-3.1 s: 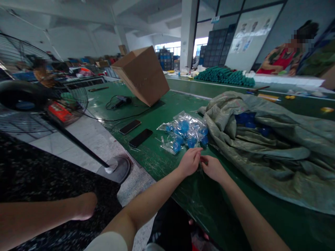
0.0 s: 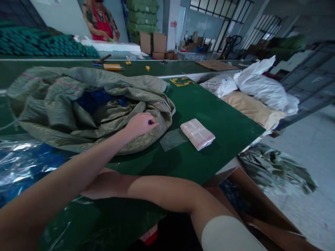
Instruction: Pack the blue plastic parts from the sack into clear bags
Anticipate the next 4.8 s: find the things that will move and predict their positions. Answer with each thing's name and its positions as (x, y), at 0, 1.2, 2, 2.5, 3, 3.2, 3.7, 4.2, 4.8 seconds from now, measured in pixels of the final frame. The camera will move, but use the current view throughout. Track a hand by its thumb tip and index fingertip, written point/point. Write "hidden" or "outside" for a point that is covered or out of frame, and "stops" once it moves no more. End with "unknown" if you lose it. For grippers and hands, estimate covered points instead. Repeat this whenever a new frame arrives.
blue round plastic part: (151, 122) hidden (167, 138) (117, 153) (91, 153) (98, 144) (97, 126) (83, 130) (84, 128)
small clear plastic bag: hidden (199, 132) (191, 131) (140, 136) (120, 139) (121, 140) (115, 124) (95, 108) (99, 109)
left hand: (157, 124)/(152, 125) (190, 127)/(189, 126) (180, 128)/(181, 133) (125, 142)/(127, 143) (103, 145)/(102, 145) (113, 139)/(111, 142) (108, 123)/(111, 125) (92, 120)/(93, 126) (93, 118)/(92, 124)
right hand: (74, 190)/(75, 186) (209, 132)/(208, 132) (208, 136)/(210, 135) (154, 131)/(158, 125) (137, 136)/(140, 133) (127, 136)/(129, 134) (115, 119)/(116, 121) (109, 114)/(111, 117) (114, 113)/(116, 116)

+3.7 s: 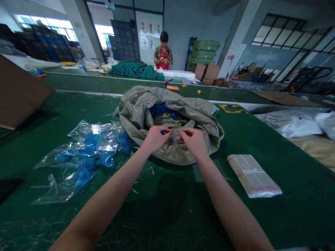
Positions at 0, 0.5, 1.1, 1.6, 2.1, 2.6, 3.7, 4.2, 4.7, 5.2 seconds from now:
blue round plastic part: (163, 132) (165, 135) (166, 134) (165, 134) (156, 127) (169, 135) (170, 134) (170, 137) (174, 135) (176, 134)
small clear plastic bag: (176, 135) (177, 122) (178, 123) (178, 121) (168, 129) (174, 129) (172, 132) (172, 134) (175, 134) (176, 133)
left hand: (172, 133)/(172, 134) (172, 129)/(171, 134) (173, 128)/(170, 132) (172, 129)/(170, 133) (161, 124)/(161, 128) (168, 127)/(168, 130) (165, 130)/(166, 131) (166, 130)/(167, 131) (169, 134)/(170, 133) (172, 136)/(171, 139)
right hand: (179, 131)/(178, 133) (185, 128)/(185, 131) (188, 128)/(188, 131) (188, 128)/(188, 131) (166, 140)/(168, 141) (165, 141)/(170, 137) (172, 132)/(173, 137) (171, 135)/(175, 139) (173, 134)/(177, 137) (175, 134)/(179, 137)

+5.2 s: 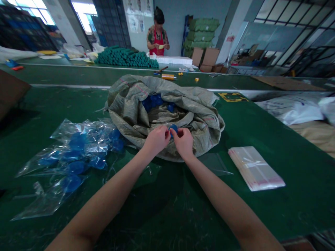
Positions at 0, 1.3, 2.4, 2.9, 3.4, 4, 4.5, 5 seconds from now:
blue round plastic part: (173, 130) (172, 134) (169, 141) (169, 137) (168, 133) (174, 131) (172, 129) (171, 129)
small clear plastic bag: (173, 128) (173, 131) (170, 136) (170, 137) (168, 131) (173, 127) stops
left hand: (168, 132)/(168, 135) (169, 132)/(169, 135) (168, 133)/(168, 136) (168, 136)/(168, 138) (162, 126)/(162, 131) (170, 132)/(169, 134) stops
right hand: (172, 130)/(177, 133) (171, 135)/(174, 133) (170, 141)/(166, 136) (169, 143)/(167, 138) (168, 139)/(169, 129) (173, 133)/(175, 128) (172, 135)/(171, 125) unknown

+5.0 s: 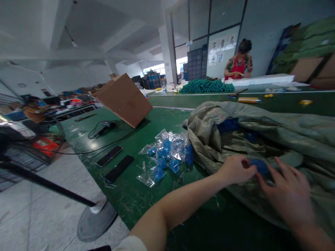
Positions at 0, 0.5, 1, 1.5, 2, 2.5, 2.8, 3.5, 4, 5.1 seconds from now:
blue round plastic part: (259, 167) (263, 167) (253, 171) (250, 173) (253, 172) (237, 173) (235, 174) (244, 161) (249, 165) (244, 174)
small clear plastic bag: (259, 164) (262, 165) (254, 168) (251, 171) (255, 168) (238, 168) (238, 170) (243, 155) (248, 159) (242, 164)
left hand: (258, 169)/(251, 170) (259, 170)/(255, 173) (249, 163)/(247, 164) (243, 158)/(244, 159) (247, 162)/(245, 163) (236, 153)/(233, 154) (239, 154)/(235, 153) (224, 157)/(228, 157) (238, 167)/(236, 160) (241, 166)/(240, 156)

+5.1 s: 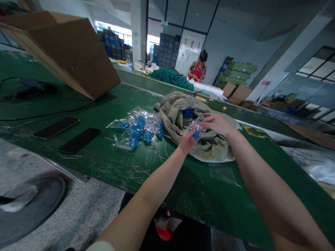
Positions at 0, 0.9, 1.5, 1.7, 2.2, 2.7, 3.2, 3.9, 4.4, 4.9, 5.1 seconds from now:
blue round plastic part: (196, 133) (197, 133) (197, 131) (194, 131) (201, 132) (197, 134) (196, 136) (192, 135) (187, 136) stops
small clear plastic bag: (196, 128) (198, 129) (198, 128) (196, 127) (201, 126) (199, 130) (198, 132) (195, 132) (191, 133) stops
left hand: (195, 129)/(195, 125) (194, 130)/(197, 128) (193, 128)/(194, 128) (191, 127)/(193, 127) (190, 126)/(189, 124) (193, 125)/(193, 123) (194, 127)/(193, 125) (190, 125)/(189, 125) (187, 126)/(186, 127) (186, 128)/(185, 128) (186, 129)/(185, 129)
right hand: (199, 122)/(199, 124) (205, 123)/(204, 120) (202, 125)/(203, 125) (203, 125)/(205, 125) (206, 120)/(210, 120) (203, 124)/(208, 124) (202, 127)/(206, 126) (201, 129)/(204, 129) (199, 131)/(202, 131) stops

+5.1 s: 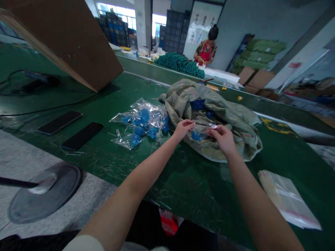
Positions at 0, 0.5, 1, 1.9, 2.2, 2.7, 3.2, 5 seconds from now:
blue round plastic part: (197, 136) (199, 139) (200, 140) (211, 145) (205, 143) (206, 143) (208, 146) (208, 149)
small clear plastic bag: (202, 131) (202, 134) (204, 136) (212, 142) (208, 139) (209, 140) (211, 142) (213, 145)
left hand: (196, 126)/(194, 125) (201, 126)/(199, 126) (202, 124)/(200, 126) (213, 134)/(216, 132) (211, 130)/(210, 127) (211, 126)/(211, 126) (217, 132)/(217, 132) outside
right hand: (210, 131)/(213, 131) (210, 132)/(212, 133) (215, 132)/(214, 133) (220, 133)/(218, 134) (217, 136)/(218, 133) (220, 137)/(218, 138) (221, 136)/(218, 136) (224, 136)/(223, 137)

